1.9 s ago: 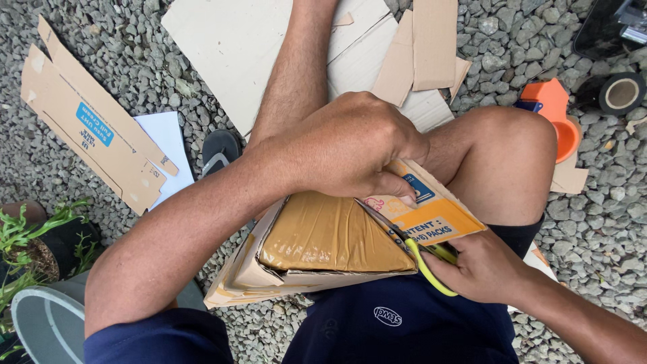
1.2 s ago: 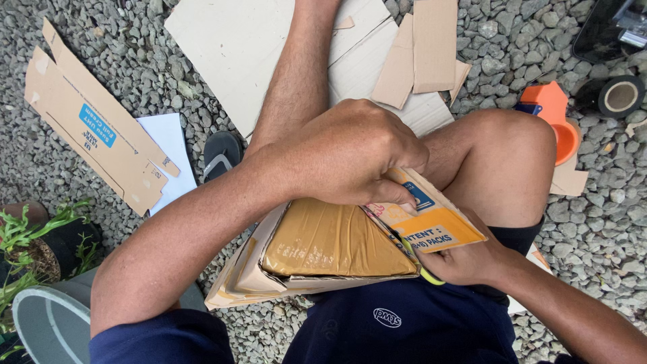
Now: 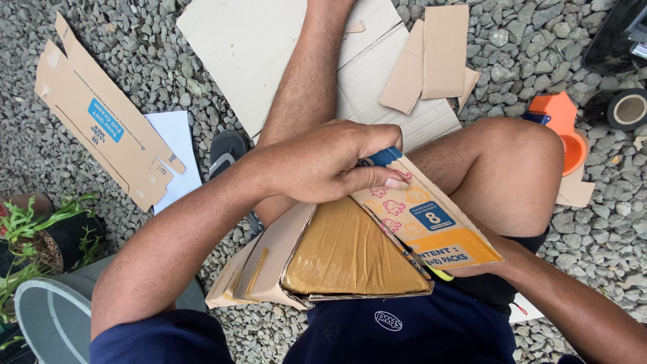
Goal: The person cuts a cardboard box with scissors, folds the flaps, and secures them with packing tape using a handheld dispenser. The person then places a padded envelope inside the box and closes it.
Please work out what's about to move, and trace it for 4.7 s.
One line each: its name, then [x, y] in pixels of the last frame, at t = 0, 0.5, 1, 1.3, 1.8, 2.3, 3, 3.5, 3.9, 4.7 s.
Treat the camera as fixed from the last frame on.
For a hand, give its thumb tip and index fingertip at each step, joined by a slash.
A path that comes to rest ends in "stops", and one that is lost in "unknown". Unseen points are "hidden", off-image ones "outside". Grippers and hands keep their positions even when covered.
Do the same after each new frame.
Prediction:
long triangular cardboard package: [323, 255] [324, 252] [322, 252] [322, 252] [318, 250] [315, 251] [317, 243] [320, 244] stops
yellow-handled scissors: [430, 266] [451, 270] [456, 269] [448, 271] [431, 242] [415, 235] [412, 243] [492, 286] [505, 282] [412, 232]
left hand: [396, 188]/[387, 172] [394, 183]/[391, 161] [390, 182]/[386, 161] [390, 211]/[403, 150] [390, 207]/[400, 162] [400, 196]/[402, 163] [389, 178]/[386, 146] [393, 161]/[375, 143] [394, 157]/[385, 144] [388, 142]/[382, 140]
right hand: [415, 253]/[399, 227] [436, 261]/[423, 228] [440, 252]/[420, 218] [428, 241]/[413, 208] [430, 264]/[422, 218] [429, 251]/[416, 231] [430, 250]/[415, 226] [513, 338]/[521, 304] [524, 348]/[534, 305] [414, 292]/[431, 248]

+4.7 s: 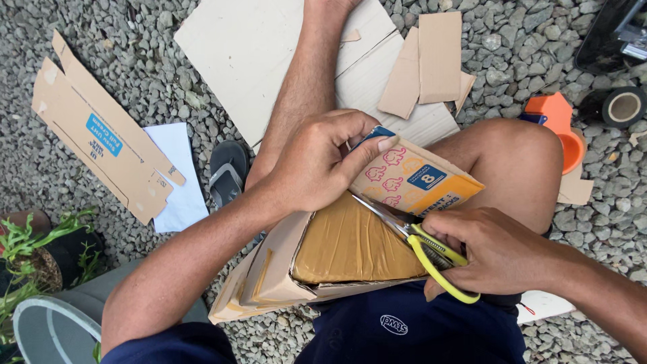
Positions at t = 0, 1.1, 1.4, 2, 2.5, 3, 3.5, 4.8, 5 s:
long triangular cardboard package: [326, 253] [326, 254] [331, 252] [331, 261] [311, 280] [291, 278] [315, 269] [333, 269] [335, 268]
yellow-handled scissors: [414, 236] [393, 227] [397, 231] [393, 231] [396, 230] [400, 214] [436, 229] [454, 247] [452, 244]
left hand: [388, 147]/[381, 145] [281, 329]/[300, 180] [287, 302]/[312, 187] [281, 305]/[313, 195] [222, 313]/[306, 209] [241, 242]/[341, 188] [288, 207]/[348, 188] [309, 192]/[344, 191] [313, 192]/[348, 192]
right hand: [420, 296]/[434, 251] [399, 257]/[415, 238] [399, 259]/[416, 242] [399, 260]/[416, 244] [401, 261]/[410, 235] [403, 246]/[418, 220] [429, 270]/[448, 233] [445, 276]/[469, 262] [446, 271]/[460, 263]

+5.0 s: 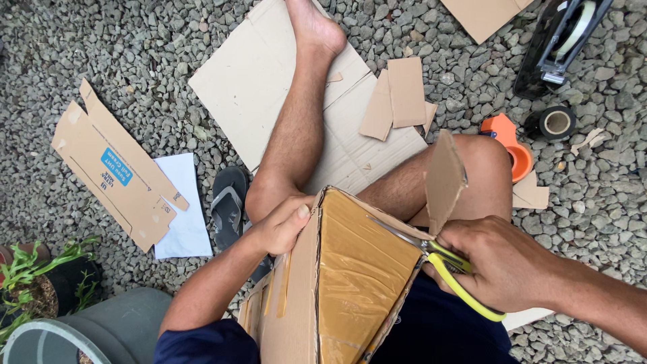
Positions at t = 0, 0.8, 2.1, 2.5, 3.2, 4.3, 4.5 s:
long triangular cardboard package: [329, 281] [330, 285] [336, 291] [334, 292] [340, 286] [334, 227] [334, 225]
yellow-handled scissors: [433, 251] [429, 252] [414, 242] [411, 239] [411, 232] [453, 184] [454, 187]
left hand: [306, 209]/[338, 211] [317, 213]/[345, 220] [335, 212]/[362, 217] [333, 211]/[360, 218] [335, 207]/[361, 215] [352, 298]/[330, 212] [351, 284]/[321, 208]
right hand: [429, 275]/[441, 269] [428, 284]/[441, 261] [407, 287]/[433, 262] [399, 285]/[434, 266] [401, 260]/[426, 259] [413, 229]/[409, 199] [410, 229]/[406, 200]

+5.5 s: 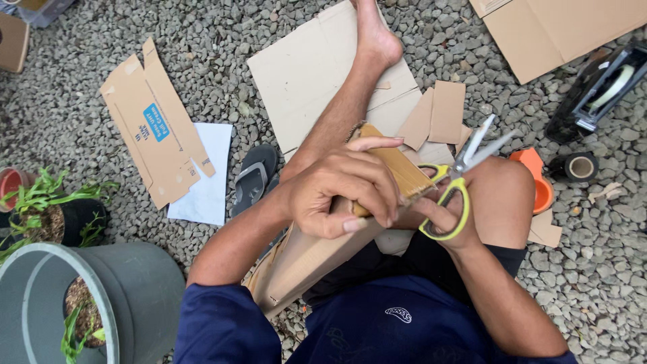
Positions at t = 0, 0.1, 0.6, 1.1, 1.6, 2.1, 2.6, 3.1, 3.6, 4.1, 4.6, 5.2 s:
long triangular cardboard package: [334, 231] [328, 231] [313, 236] [325, 222] [329, 219] [330, 214] [309, 209] [424, 175] [425, 181] [393, 162] [290, 93] [341, 87]
yellow-handled scissors: [455, 177] [449, 168] [442, 163] [440, 179] [449, 173] [592, 208] [553, 217] [557, 230] stops
left hand: [361, 224]/[378, 225] [358, 220]/[376, 221] [372, 244]/[357, 227] [284, 252]/[314, 140] [285, 224]/[304, 196] [299, 273]/[266, 227] [275, 249]/[247, 220] [389, 222]/[358, 170] [342, 287]/[344, 183] [327, 227]/[315, 183] [276, 124]/[257, 61] [319, 120]/[326, 67]
right hand: [420, 206]/[414, 174] [415, 197]/[410, 168] [411, 195]/[403, 162] [398, 203]/[401, 173] [408, 191]/[414, 166] [564, 210]/[576, 208] [539, 220]/[575, 223] [515, 212]/[487, 149] [527, 172]/[492, 136] [493, 144]/[469, 134] [551, 185]/[539, 182] [531, 205]/[531, 202]

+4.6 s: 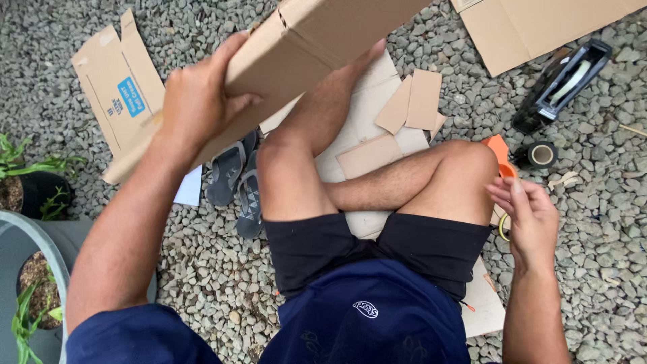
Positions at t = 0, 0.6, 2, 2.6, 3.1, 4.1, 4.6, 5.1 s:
long triangular cardboard package: [273, 66] [325, 71] [319, 92] stops
orange and blue handheld tape dispenser: [499, 160] [499, 160] [504, 161] [538, 208] [393, 212] [346, 100] stops
left hand: [258, 101]/[241, 33] [302, 106]/[312, 52] [320, 142]/[332, 109] [405, 194]/[415, 176] [370, 203]/[391, 198] [349, 36]/[344, 39] [353, 33]/[350, 38] [355, 38]/[314, 19]
right hand: [517, 175]/[507, 173] [499, 196]/[499, 194] [479, 180]/[485, 169] [497, 254]/[513, 225] [390, 254]/[411, 225] [333, 140]/[356, 119] [336, 141]/[359, 123] [336, 140]/[369, 118]

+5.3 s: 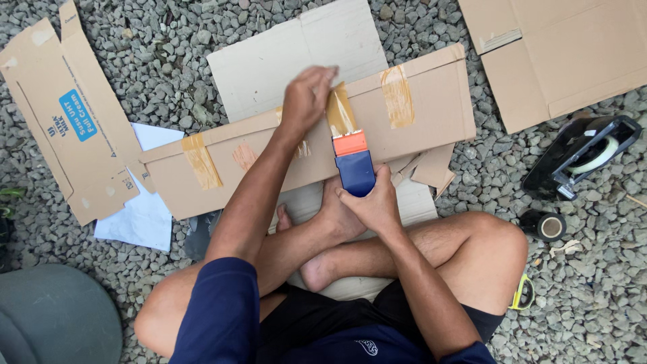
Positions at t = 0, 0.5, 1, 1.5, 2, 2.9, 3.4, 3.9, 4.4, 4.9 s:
long triangular cardboard package: [313, 131] [314, 132] [313, 129] [313, 130] [313, 129] [316, 112] [319, 156] [322, 131] [315, 119] [313, 121]
orange and blue handheld tape dispenser: [354, 163] [356, 165] [361, 179] [367, 198] [365, 196] [364, 153] [371, 118] [343, 81] [334, 77] [348, 89]
left hand: [347, 49]/[355, 44] [348, 157]/[344, 77] [343, 186]/[333, 89] [339, 186]/[329, 96] [341, 186]/[330, 92] [316, 134]/[338, 88] [336, 148]/[353, 124] [336, 108]/[309, 46] [340, 159]/[343, 91] [342, 153]/[325, 82]
right hand: [329, 181]/[367, 156] [337, 182]/[376, 137] [342, 195]/[381, 149] [349, 216]/[385, 174] [347, 210]/[381, 170] [344, 171]/[382, 126] [354, 138]/[385, 93] [316, 94]/[350, 62] [305, 89]/[343, 63] [323, 101]/[353, 78]

